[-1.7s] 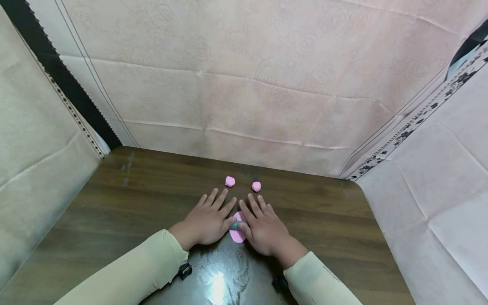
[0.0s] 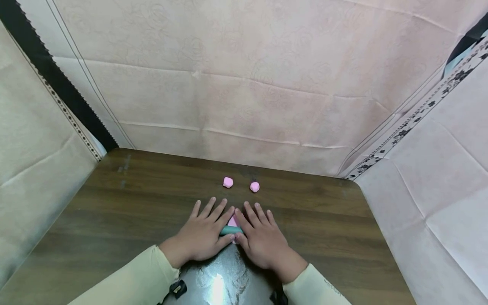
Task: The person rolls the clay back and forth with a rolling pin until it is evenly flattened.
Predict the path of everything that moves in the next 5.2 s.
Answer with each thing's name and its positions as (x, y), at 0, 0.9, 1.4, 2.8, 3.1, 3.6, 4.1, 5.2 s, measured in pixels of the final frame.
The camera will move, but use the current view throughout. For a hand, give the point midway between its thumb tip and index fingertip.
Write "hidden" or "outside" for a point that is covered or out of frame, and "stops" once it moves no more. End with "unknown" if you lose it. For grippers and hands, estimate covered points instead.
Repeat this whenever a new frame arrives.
teal rolling pin: (232, 230) (236, 216) (239, 212) (236, 205) stops
right hand: (234, 222) (237, 192) (237, 185) (240, 235) (239, 238) stops

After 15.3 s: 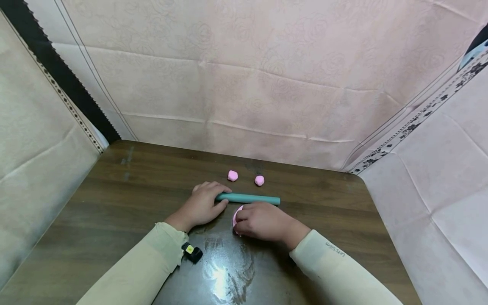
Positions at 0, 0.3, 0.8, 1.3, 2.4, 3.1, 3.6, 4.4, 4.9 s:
flat pink clay piece: (235, 219) (236, 215) (236, 220) (239, 218) (235, 220) (239, 219) (242, 214) (247, 205) (252, 192)
right hand: (236, 231) (236, 228) (234, 230) (237, 225) (237, 218) (239, 222) (235, 220) (243, 202) (252, 189)

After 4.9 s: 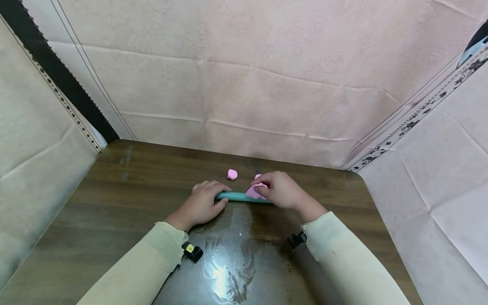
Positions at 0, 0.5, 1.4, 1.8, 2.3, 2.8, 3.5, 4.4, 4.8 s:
flat pink clay piece: (255, 191) (292, 176) (299, 189) (299, 193) (298, 194) (302, 195) stops
small pink clay lump: (258, 177) (258, 177) (258, 177) (258, 177) (258, 177) (258, 177) (258, 178) (246, 207) (245, 212)
right hand: (252, 188) (290, 175) (298, 196) (292, 200) (292, 202) (270, 183) (254, 180) (242, 208) (240, 213)

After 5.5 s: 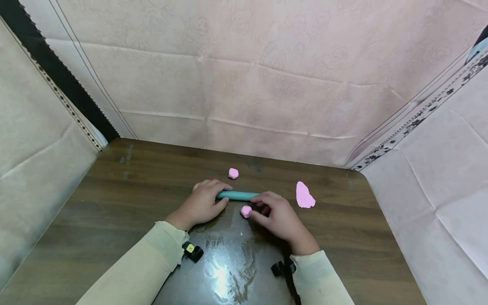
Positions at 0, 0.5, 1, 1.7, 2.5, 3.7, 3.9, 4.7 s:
teal rolling pin: (242, 196) (244, 199) (244, 200) (244, 205) (241, 213) (240, 229) stops
left hand: (229, 195) (230, 197) (229, 198) (229, 202) (230, 214) (225, 248) (224, 253) (231, 246)
right hand: (248, 207) (261, 200) (260, 201) (261, 208) (251, 214) (251, 245) (251, 250) (248, 243)

